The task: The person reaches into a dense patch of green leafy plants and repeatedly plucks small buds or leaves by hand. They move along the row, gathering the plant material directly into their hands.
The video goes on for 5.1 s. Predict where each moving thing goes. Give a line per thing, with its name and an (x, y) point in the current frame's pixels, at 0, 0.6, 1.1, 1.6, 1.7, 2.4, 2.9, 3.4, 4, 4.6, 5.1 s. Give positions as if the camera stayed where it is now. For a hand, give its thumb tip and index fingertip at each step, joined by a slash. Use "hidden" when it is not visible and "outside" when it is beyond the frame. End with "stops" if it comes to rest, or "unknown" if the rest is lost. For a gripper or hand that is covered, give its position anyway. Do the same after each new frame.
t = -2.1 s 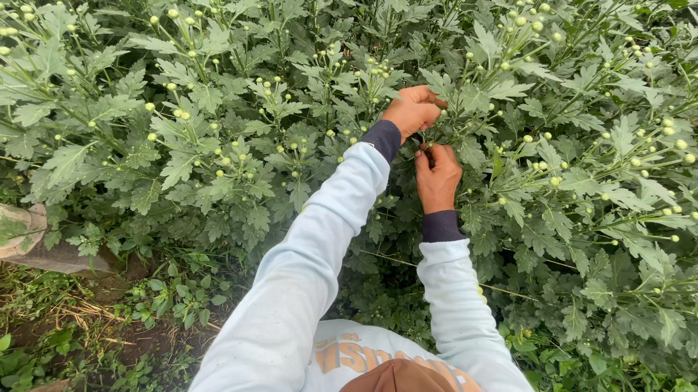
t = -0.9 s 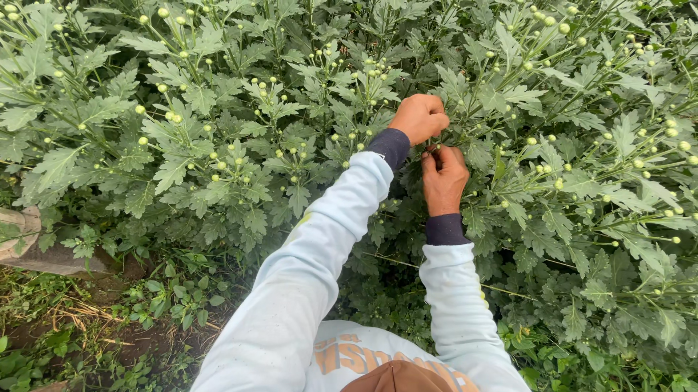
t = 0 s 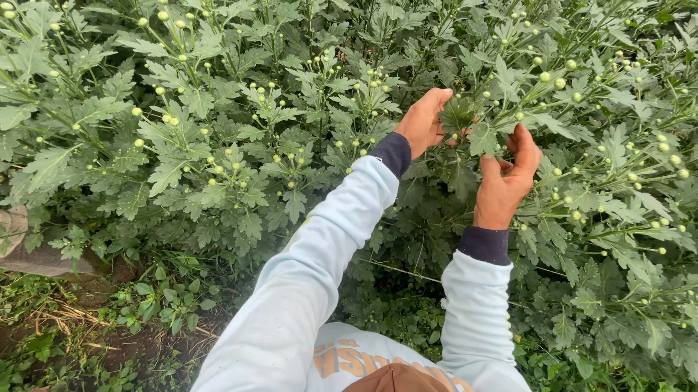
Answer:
left hand: (453, 92)/(464, 109) (463, 108)/(465, 115) (440, 109)/(441, 109) (420, 77)/(433, 74) (422, 90)/(431, 69) (416, 114)/(416, 106) (401, 120)/(408, 115) (402, 122)/(414, 122) (415, 118)/(406, 123) (427, 113)/(413, 119) (429, 132)/(424, 142)
right hand: (492, 156)/(522, 127) (474, 162)/(487, 134) (477, 162)/(487, 135) (483, 155)/(494, 131) (484, 155)/(495, 131) (467, 160)/(472, 147) (414, 137)/(424, 110) (423, 141)/(422, 139) (439, 143)/(432, 133) (437, 141)/(435, 135) (440, 150)/(442, 147)

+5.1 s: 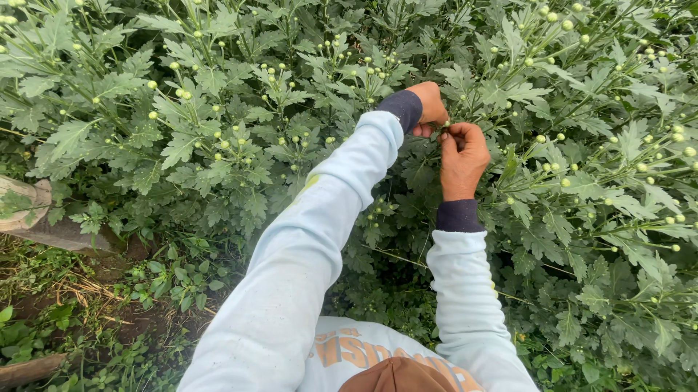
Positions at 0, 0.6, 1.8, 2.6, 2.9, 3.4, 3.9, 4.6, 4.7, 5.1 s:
left hand: (440, 117)/(434, 127) (444, 114)/(438, 122) (361, 252)/(355, 247) (334, 231)/(331, 211) (328, 228)/(329, 210) (327, 237)/(335, 223) (323, 238)/(327, 202) (350, 233)/(354, 215) (347, 232)/(350, 235) (345, 222)/(344, 230)
right hand: (450, 136)/(451, 131) (454, 137)/(455, 132) (395, 236)/(392, 224) (380, 251)/(379, 252) (357, 246)/(361, 238) (340, 234)/(344, 227) (346, 242)/(348, 241) (365, 234)/(369, 232) (368, 232)/(373, 234) (368, 233)/(368, 255)

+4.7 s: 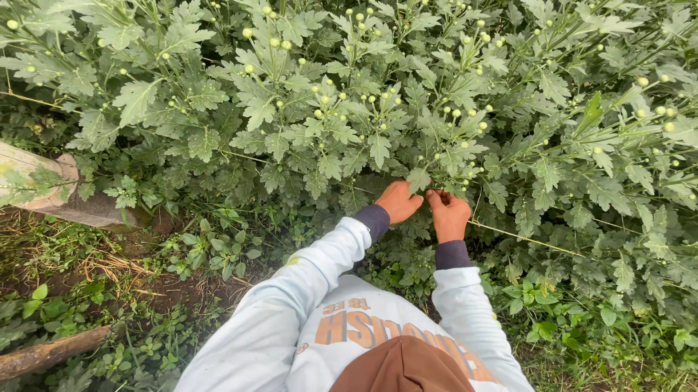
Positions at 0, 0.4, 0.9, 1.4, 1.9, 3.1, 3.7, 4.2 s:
left hand: (417, 194)/(417, 197) (430, 183)/(421, 192) (427, 175)/(427, 185) (434, 180)/(429, 187) (429, 160)/(418, 158) (424, 175)/(419, 157) (418, 177)/(408, 181) (425, 185)/(414, 184)
right hand: (432, 194)/(435, 195) (432, 195)/(435, 216) (426, 196)/(431, 183) (430, 190)/(436, 181) (422, 209)/(417, 220) (435, 180)/(440, 179) (445, 188)/(444, 167) (463, 187)/(467, 170)

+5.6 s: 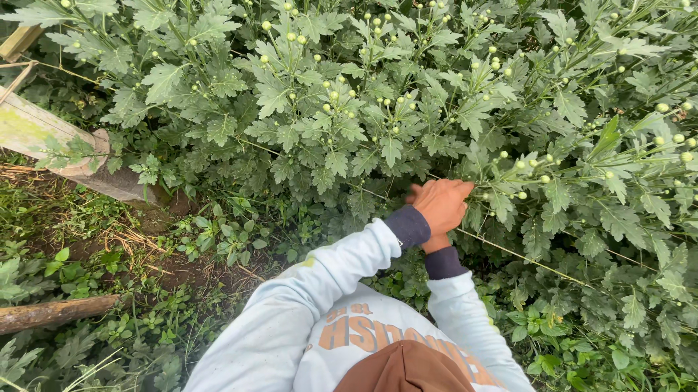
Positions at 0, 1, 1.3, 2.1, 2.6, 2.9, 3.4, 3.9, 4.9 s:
left hand: (462, 203)/(470, 186) (338, 169)/(334, 166) (344, 178)/(346, 178) (279, 150)/(285, 150) (239, 146)/(243, 136) (246, 133)/(250, 120) (267, 126)/(272, 116) (271, 119)/(271, 123) (276, 132)/(284, 114)
right hand: (419, 212)/(419, 218) (405, 194)/(410, 181) (412, 200)/(416, 188) (372, 190)/(371, 190) (292, 187)/(292, 184) (274, 164)/(279, 155) (298, 151)/(300, 144) (298, 136)/(301, 133) (296, 182)/(311, 169)

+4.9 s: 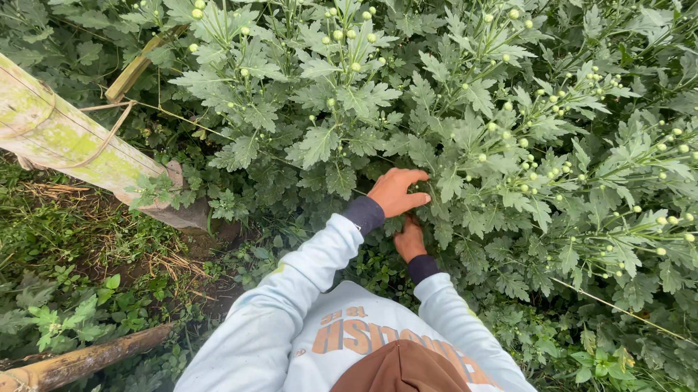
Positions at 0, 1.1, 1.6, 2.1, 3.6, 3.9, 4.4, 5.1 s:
small green flower bud with stalk: hidden hidden hidden hidden hidden (366, 98) (401, 111) (414, 141)
left hand: (427, 196)/(428, 175) (332, 157)/(333, 162) (321, 155)/(325, 156) (321, 154)/(321, 159) (326, 138)/(324, 145) (343, 155)/(341, 157) (332, 164)/(340, 161) (331, 90)/(330, 91)
right hand: (395, 228)/(406, 214) (342, 152)/(336, 130) (338, 157)/(336, 151) (338, 162)/(341, 162) (334, 127)/(353, 110) (355, 102)/(368, 94) (386, 113)/(390, 108) (390, 134)/(392, 134)

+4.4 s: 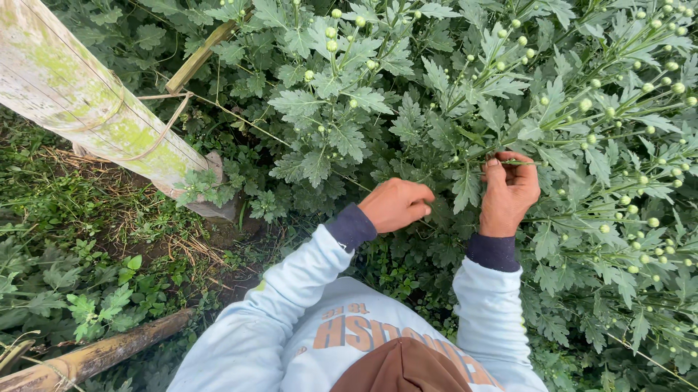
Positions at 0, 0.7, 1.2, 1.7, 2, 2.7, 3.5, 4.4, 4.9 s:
small green flower bud with stalk: (511, 163) (526, 199) (524, 194) hidden hidden hidden hidden hidden hidden
left hand: (425, 207)/(432, 203) (422, 120)/(419, 119) (417, 135)/(419, 130) (390, 117)/(390, 116) (377, 109)/(376, 107) (374, 109)/(375, 103) (360, 172)/(371, 130) (309, 141)/(316, 131) (308, 147)/(317, 143)
right hand: (494, 162)/(500, 158) (496, 186)/(500, 187) (497, 184)/(501, 185) (468, 181)/(477, 180) (351, 180)/(352, 165) (392, 115)/(392, 120) (397, 141)/(399, 138) (317, 134)/(313, 135) (329, 144)/(326, 128)

